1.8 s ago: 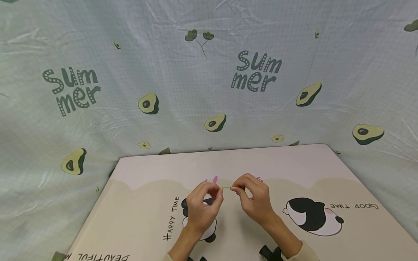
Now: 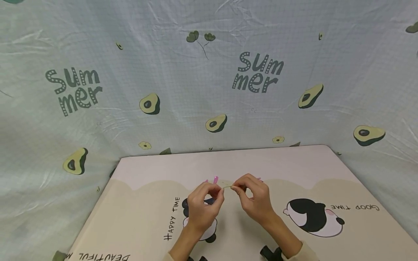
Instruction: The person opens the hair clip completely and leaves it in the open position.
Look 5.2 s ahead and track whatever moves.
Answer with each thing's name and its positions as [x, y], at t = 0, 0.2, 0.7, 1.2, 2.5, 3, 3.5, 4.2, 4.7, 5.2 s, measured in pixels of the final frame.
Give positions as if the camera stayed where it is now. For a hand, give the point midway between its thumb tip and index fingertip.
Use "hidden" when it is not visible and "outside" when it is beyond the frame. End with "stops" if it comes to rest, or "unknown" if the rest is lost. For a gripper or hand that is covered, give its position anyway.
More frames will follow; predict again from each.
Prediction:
light green snap hair clip: [227, 187] [227, 187] [227, 186] [227, 185] [261, 186] [263, 188] stops
left hand: [219, 190] [219, 190] [218, 189] [219, 188] [252, 188] [255, 192] [253, 194] [253, 195] [253, 196] [233, 187]
right hand: [229, 188] [229, 188] [229, 187] [230, 187] [263, 188] [266, 191] [264, 191] [265, 191] [270, 190] [259, 187]

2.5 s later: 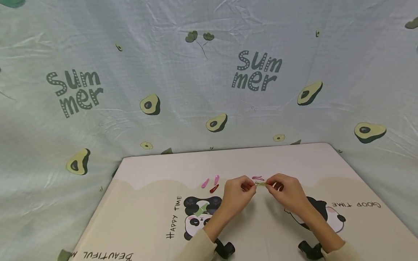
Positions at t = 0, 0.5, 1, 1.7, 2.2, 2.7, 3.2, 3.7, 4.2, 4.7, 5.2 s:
left hand: [252, 187] [256, 191] [254, 192] [254, 193] [253, 194] [234, 186] [212, 184] [209, 188] stops
right hand: [264, 186] [267, 189] [265, 190] [266, 190] [270, 188] [259, 185] [235, 183] [220, 182] [217, 184] stops

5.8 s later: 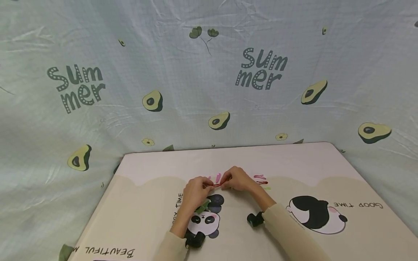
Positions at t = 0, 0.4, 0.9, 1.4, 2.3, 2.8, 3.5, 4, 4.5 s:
dark red snap hair clip: [218, 185] [220, 184] [226, 185] [233, 188] [230, 183] [231, 185] [229, 184] stops
left hand: [211, 186] [215, 185] [220, 185] [225, 187] [223, 183] [224, 185] [222, 184] stops
right hand: [219, 186] [222, 184] [229, 185] [235, 190] [233, 185] [234, 187] [232, 185] [232, 184] [232, 182]

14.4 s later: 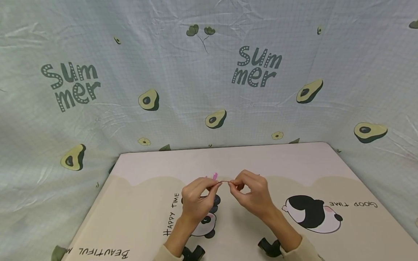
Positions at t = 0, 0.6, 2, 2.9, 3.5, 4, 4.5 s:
dark red snap hair clip: [225, 181] [224, 181] [224, 179] [239, 170] [241, 175] stops
left hand: [216, 184] [216, 183] [216, 182] [232, 171] [233, 175] stops
right hand: [229, 185] [228, 186] [229, 183] [243, 172] [245, 177] stops

